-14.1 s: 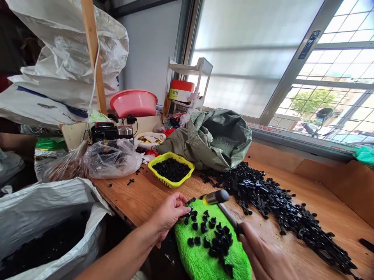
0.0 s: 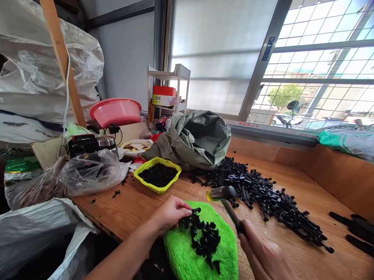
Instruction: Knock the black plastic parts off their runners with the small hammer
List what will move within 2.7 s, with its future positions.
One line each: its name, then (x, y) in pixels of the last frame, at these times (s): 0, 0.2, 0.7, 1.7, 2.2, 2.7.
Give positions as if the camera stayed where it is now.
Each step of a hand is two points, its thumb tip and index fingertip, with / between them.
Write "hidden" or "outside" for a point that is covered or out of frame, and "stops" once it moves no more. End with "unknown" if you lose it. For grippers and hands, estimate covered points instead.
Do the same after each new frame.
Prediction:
small hammer with yellow and black head: (223, 193) (210, 203) (201, 211) hidden hidden (199, 217)
left hand: (195, 214)/(195, 214) (194, 213)/(194, 211) (191, 214)/(194, 211) (192, 218)/(192, 206) stops
right hand: (237, 238)/(230, 237) (234, 242)/(227, 239) (230, 241)/(228, 245) unknown

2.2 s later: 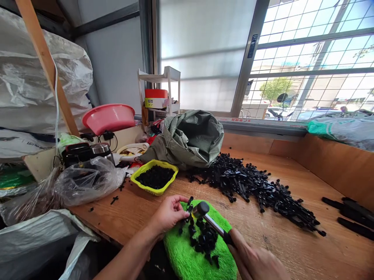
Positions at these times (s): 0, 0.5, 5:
black plastic runner with parts: (189, 208) (188, 206) (177, 234)
left hand: (191, 214)/(191, 202) (192, 213)/(191, 202) (181, 226)/(182, 238)

